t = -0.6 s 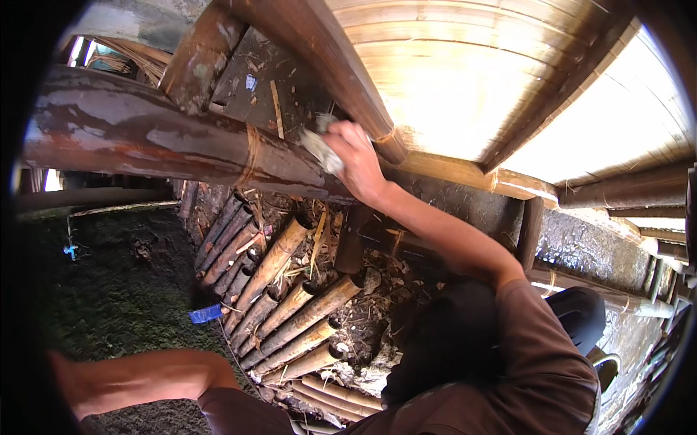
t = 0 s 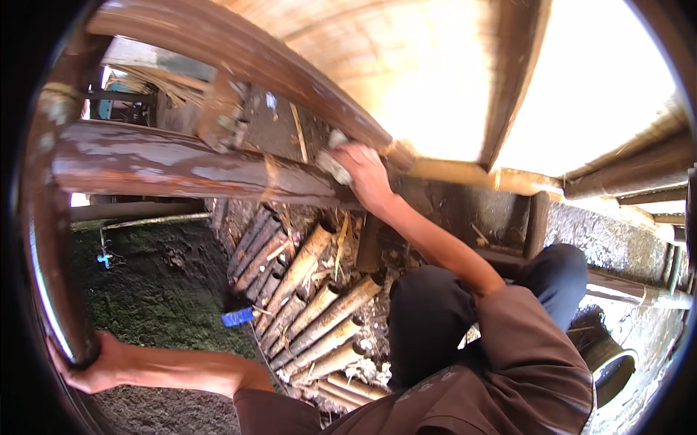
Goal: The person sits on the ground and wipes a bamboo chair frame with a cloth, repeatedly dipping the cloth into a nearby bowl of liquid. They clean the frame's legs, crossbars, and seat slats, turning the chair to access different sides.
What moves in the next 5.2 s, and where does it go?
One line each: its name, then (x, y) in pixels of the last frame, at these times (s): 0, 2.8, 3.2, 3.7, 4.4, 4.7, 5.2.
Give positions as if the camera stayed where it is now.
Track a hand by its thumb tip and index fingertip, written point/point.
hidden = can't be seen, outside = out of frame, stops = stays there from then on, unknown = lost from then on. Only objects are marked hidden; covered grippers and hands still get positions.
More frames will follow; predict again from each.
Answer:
off-white cloth rag: (334, 161) (381, 220) (364, 220) (338, 200) (191, 173) (289, 183) (265, 100)
right hand: (353, 175)/(335, 158) (391, 228)/(384, 217) (375, 221)/(375, 214) (343, 206)/(328, 207) (233, 179)/(211, 179) (290, 180)/(271, 176) (284, 108)/(281, 94)

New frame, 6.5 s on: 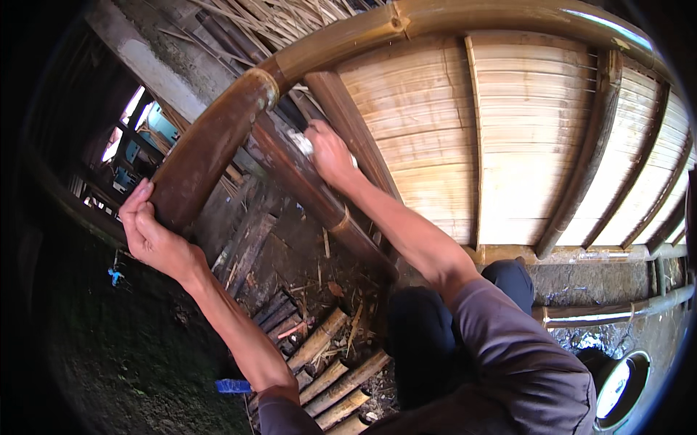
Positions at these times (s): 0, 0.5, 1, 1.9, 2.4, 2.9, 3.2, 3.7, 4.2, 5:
off-white cloth rag: (304, 144) (326, 181) (316, 168) (290, 133) (236, 92) (211, 134) (224, 110) (247, 112) (249, 100) (315, 158)
left hand: (142, 209)/(149, 188) (138, 224)/(144, 201) (140, 221)/(147, 200) (146, 224)/(152, 207) (144, 222)/(150, 204) (143, 233)/(148, 213) (143, 232)/(149, 211) (141, 226)/(147, 209) (137, 220)/(145, 203) (199, 219)/(181, 188)
right hand: (318, 156)/(311, 144) (323, 182)/(321, 159) (330, 172)/(322, 151) (289, 137)/(289, 128) (250, 91)/(250, 68) (231, 112)/(228, 89) (239, 108)/(236, 86) (266, 130)/(265, 104) (250, 119)/(256, 90) (309, 154)/(300, 163)

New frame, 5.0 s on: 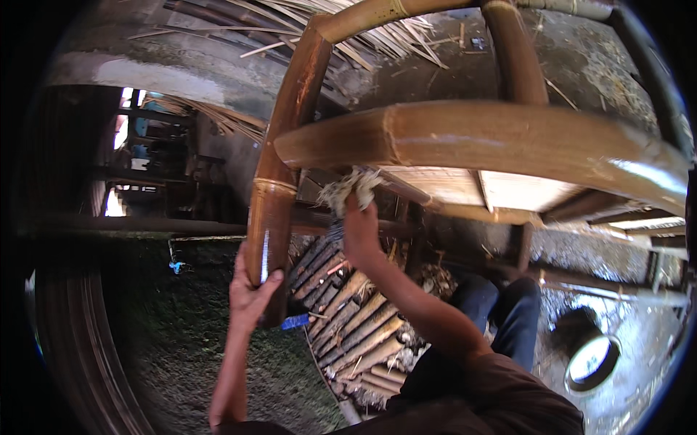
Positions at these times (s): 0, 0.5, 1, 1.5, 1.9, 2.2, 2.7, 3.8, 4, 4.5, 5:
off-white cloth rag: (351, 189) (343, 220) (306, 221) (265, 222) (323, 230) (339, 221) (332, 271) hidden hidden (344, 239) (276, 133)
left hand: (282, 274)/(250, 242) (306, 298)/(267, 268) (311, 291)/(271, 263) (306, 290)/(276, 266) (307, 296)/(272, 270) (307, 298)/(270, 271) (249, 290)/(264, 269) (254, 298)/(257, 273) (255, 299)/(260, 274) (264, 298)/(259, 275) (294, 296)/(273, 273)
right hand: (346, 191)/(339, 191) (332, 209)/(337, 203) (344, 197)/(339, 195) (265, 233)/(269, 211) (309, 230)/(324, 223) (329, 223)/(337, 224) (319, 276)/(313, 276) (391, 224)/(396, 223) (385, 238)/(386, 235) (325, 242)/(331, 239) (287, 144)/(279, 130)

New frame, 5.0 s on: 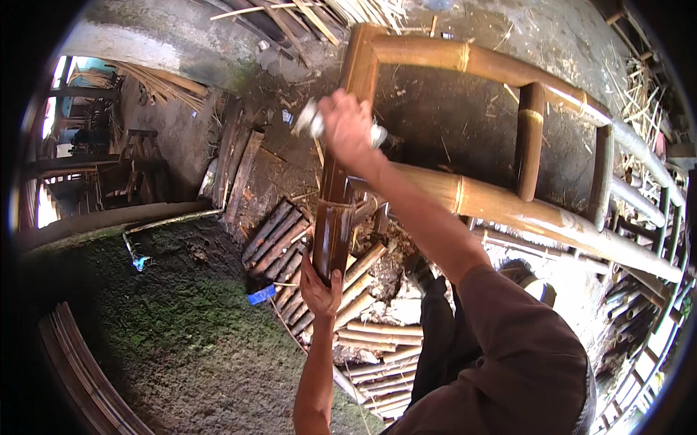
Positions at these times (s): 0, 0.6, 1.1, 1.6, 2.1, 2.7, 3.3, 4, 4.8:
off-white cloth rag: (325, 120) (359, 67) (388, 63) (383, 81) (554, 66) (325, 231) (515, 273) (533, 300) (324, 172)
left hand: (341, 266)/(306, 249) (349, 266)/(311, 252) (351, 262)/(315, 248) (346, 268)/(309, 252) (346, 265)/(309, 250) (351, 262)/(313, 248) (323, 254)/(294, 239) (312, 260)/(286, 249) (302, 264)/(305, 238)
right hand: (336, 132)/(328, 117) (374, 52)/(368, 38) (394, 81)/(394, 54) (386, 78)/(380, 68) (537, 69)/(538, 58) (323, 217)/(316, 210) (510, 277)/(503, 273) (534, 295)/(534, 292) (331, 214)/(324, 201)

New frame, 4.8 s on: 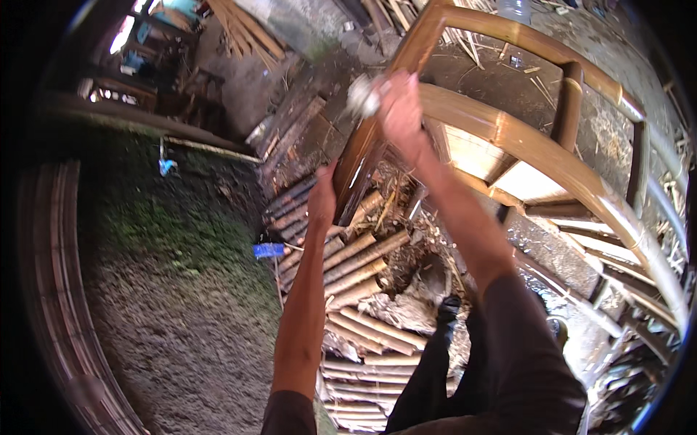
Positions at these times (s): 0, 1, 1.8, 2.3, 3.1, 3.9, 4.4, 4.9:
off-white cloth rag: (367, 96) (636, 109) (626, 99) (630, 129) (514, 166) (609, 196) (606, 193) (542, 130)
left hand: (318, 171)/(329, 162) (359, 194)/(325, 172) (346, 193)/(318, 170) (348, 188)/(323, 162) (354, 188)/(328, 164) (348, 183)/(321, 160) (356, 186)/(327, 162) (351, 190)/(322, 167)
right hand: (362, 138)/(359, 123) (627, 99)/(625, 97) (619, 117)/(619, 97) (628, 156)/(630, 133) (544, 187)/(543, 173) (618, 202)/(619, 190) (608, 189)/(608, 180) (550, 130)/(554, 128)

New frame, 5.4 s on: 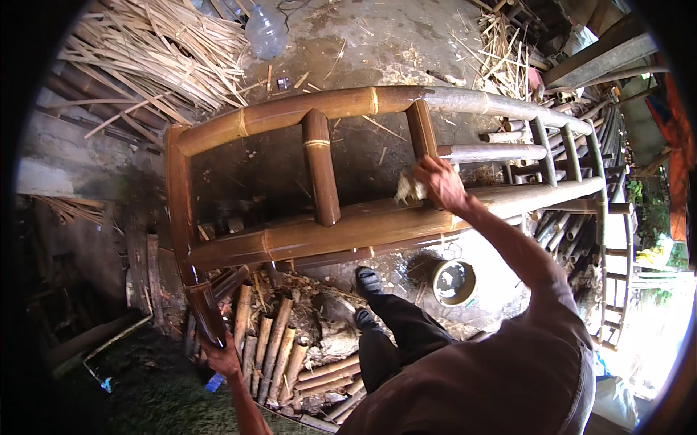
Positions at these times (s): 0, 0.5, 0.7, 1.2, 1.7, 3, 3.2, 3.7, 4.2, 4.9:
off-white cloth rag: (413, 185) (441, 84) (309, 90) (442, 86) (430, 163) (476, 205) (440, 189) (419, 196) (432, 190) (475, 142)
left hand: (227, 330)/(198, 329) (228, 333)/(200, 332) (227, 335)/(199, 333) (223, 336)/(196, 336) (222, 333)/(196, 332) (224, 326)/(197, 324) (223, 326)/(194, 325) (387, 240)/(372, 204) (435, 233)/(407, 182) (437, 235)/(425, 182)
right hand: (423, 175)/(410, 163) (427, 79)/(432, 77) (330, 90)/(324, 81) (450, 84)/(456, 79) (430, 174)/(440, 160) (474, 203)/(477, 194) (450, 192)/(453, 188) (422, 201)/(413, 194) (435, 196)/(437, 186) (480, 147)/(478, 135)

